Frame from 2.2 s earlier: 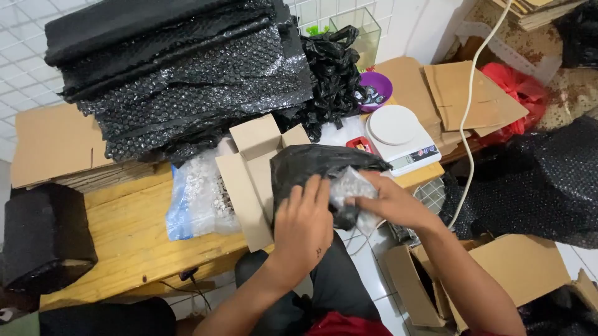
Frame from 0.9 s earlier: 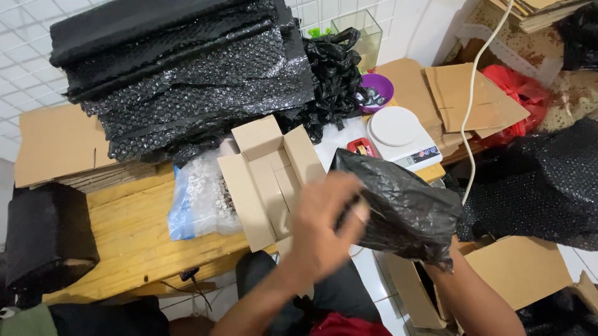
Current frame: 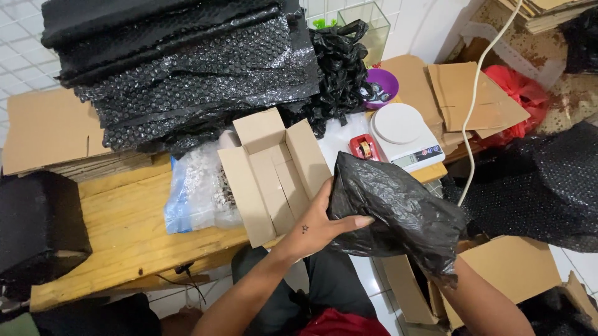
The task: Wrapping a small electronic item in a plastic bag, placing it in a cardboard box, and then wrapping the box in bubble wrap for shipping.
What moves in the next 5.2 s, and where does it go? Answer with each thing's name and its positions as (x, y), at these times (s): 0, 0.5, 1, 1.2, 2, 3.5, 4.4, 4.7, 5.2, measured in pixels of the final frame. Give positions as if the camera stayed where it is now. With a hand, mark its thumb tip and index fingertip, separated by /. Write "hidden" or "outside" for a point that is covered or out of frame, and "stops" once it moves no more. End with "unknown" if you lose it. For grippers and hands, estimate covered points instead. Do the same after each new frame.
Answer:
black plastic bag: (392, 207) (391, 208) (394, 201) (389, 201) (356, 185) (335, 144) (342, 144) (347, 141) (318, 144)
left hand: (374, 224)/(352, 172) (365, 220)/(341, 171) (349, 213)/(331, 174) (348, 216)/(332, 175) (311, 198)/(310, 178) (301, 187)/(304, 165) (262, 181)/(286, 158) (272, 193)/(256, 187) (303, 226)/(258, 170)
right hand: (391, 252)/(387, 246) (401, 254)/(397, 247) (404, 195)/(402, 188) (403, 188)/(400, 181) (404, 222)/(422, 210) (352, 189)/(346, 174) (343, 196)/(338, 177) (347, 191)/(346, 170) (324, 214)/(320, 185)

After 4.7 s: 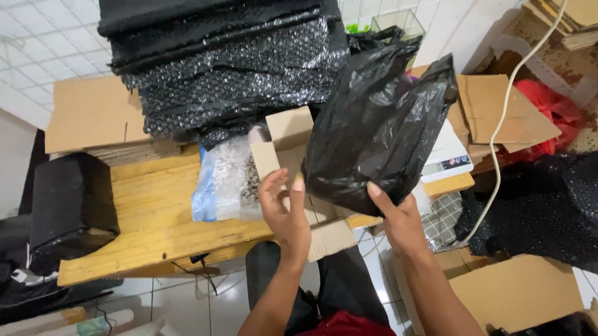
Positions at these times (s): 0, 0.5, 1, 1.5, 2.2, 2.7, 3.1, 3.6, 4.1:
black plastic bag: (376, 135) (350, 134) (310, 144) (294, 152) (289, 163) (291, 161) (306, 160) (300, 167) (283, 178)
left hand: (300, 178)/(285, 172) (335, 206)/(290, 154) (295, 230)/(290, 189) (297, 238)/(294, 195) (294, 242)/(293, 213) (295, 239)/(296, 202) (295, 242)/(296, 207) (295, 245)/(299, 210) (300, 250)/(301, 217)
right hand: (372, 183)/(371, 164) (348, 204)/(345, 176) (321, 208)/(314, 175) (311, 213)/(307, 177) (338, 187)/(332, 205) (314, 192)/(309, 188) (321, 211)/(330, 184) (323, 191)/(313, 159) (282, 201)/(289, 150)

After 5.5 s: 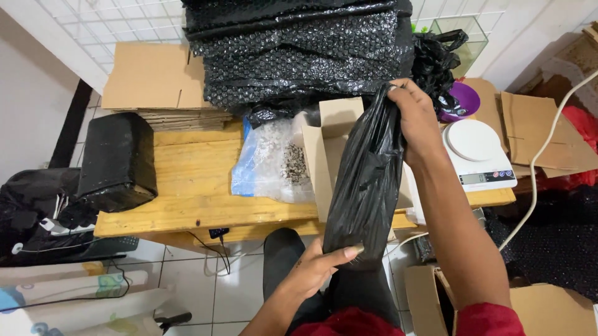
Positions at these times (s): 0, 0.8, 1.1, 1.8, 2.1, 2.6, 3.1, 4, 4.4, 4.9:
black plastic bag: (366, 182) (358, 185) (346, 186) (349, 219) (343, 226) (329, 197) (336, 196) (345, 184) (349, 182) (353, 184)
left hand: (355, 251)/(357, 235) (336, 257)/(341, 236) (330, 248)/(336, 232) (346, 261)/(352, 243) (344, 258)/(352, 232) (343, 222)/(345, 197) (340, 217)/(333, 217) (358, 241)/(343, 210) (340, 224)/(338, 220) (331, 202)/(325, 171)
right hand: (390, 92)/(389, 93) (415, 91)/(414, 76) (388, 225)/(376, 155) (340, 188)/(334, 191) (337, 201)/(327, 192) (341, 219)/(327, 215) (349, 202)/(341, 204) (353, 186)/(347, 181) (360, 188)/(355, 187) (369, 184)/(349, 173)

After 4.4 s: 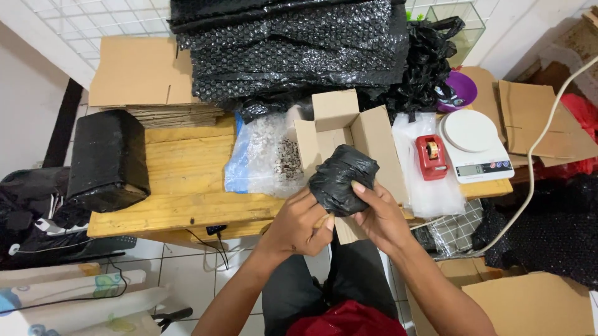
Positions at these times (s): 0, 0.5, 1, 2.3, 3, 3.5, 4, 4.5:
black plastic bag: (343, 180) (346, 182) (350, 173) (340, 166) (339, 170) (341, 165) (340, 176) (340, 176)
small cardboard box: (348, 151) (348, 151) (348, 167) stops
left hand: (334, 222)/(332, 218) (324, 201)/(317, 169) (318, 196)/(315, 180) (314, 198)/(313, 177) (315, 198)/(313, 177) (314, 197)/(312, 173) (339, 198)/(325, 173) (339, 203)/(336, 184)
right hand: (355, 185)/(349, 184) (363, 181)/(343, 170) (344, 177)/(350, 154) (339, 176)/(334, 151) (335, 186)/(335, 156) (337, 194)/(332, 161) (365, 180)/(374, 151) (385, 162)/(381, 156)

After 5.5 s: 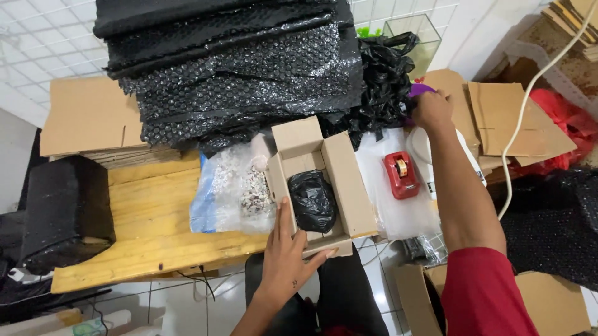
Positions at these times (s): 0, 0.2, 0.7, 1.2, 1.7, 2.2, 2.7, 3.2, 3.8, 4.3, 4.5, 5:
small cardboard box: (316, 189) (316, 189) (313, 192) (306, 196) (309, 195) (305, 199) (305, 198) (312, 206) (321, 203) (321, 199) (320, 198) (318, 195)
small round sticker: hidden hidden (373, 132) (300, 200) (306, 207) (303, 208) (303, 208) (303, 208) hidden hidden hidden hidden
left hand: (330, 249)/(303, 248) (330, 249)/(302, 249) (330, 252)/(298, 252) (327, 255)/(297, 254) (326, 253)/(295, 249) (314, 253)/(294, 226) (286, 237)/(269, 207) (305, 239)/(275, 196) (314, 179)/(300, 170) (309, 154)/(305, 153) (301, 145)/(297, 159) (298, 139)/(302, 138)
right hand: (422, 112)/(420, 109) (430, 100)/(421, 98) (394, 130)/(378, 121) (312, 196)/(303, 190) (313, 207)/(313, 206) (316, 187)/(318, 182) (312, 142)/(317, 117) (334, 166)/(315, 158) (328, 198)/(355, 149) (342, 196)/(337, 154) (344, 199)/(327, 157) (329, 210)/(313, 177)

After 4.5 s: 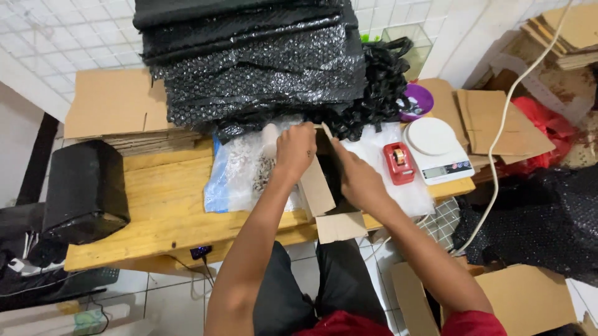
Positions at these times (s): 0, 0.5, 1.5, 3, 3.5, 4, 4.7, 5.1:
left hand: (310, 130)/(306, 142) (307, 126)/(310, 126) (318, 136)/(313, 120) (345, 253)/(326, 221) (332, 213)/(323, 217) (321, 197)/(324, 196) (343, 220)/(329, 197) (344, 219)/(331, 197)
right hand: (349, 177)/(334, 139) (335, 187)/(321, 158) (327, 202)/(337, 174) (327, 198)/(338, 178) (344, 197)/(343, 180) (348, 191)/(343, 177) (334, 187)/(332, 172) (294, 142)/(302, 125)

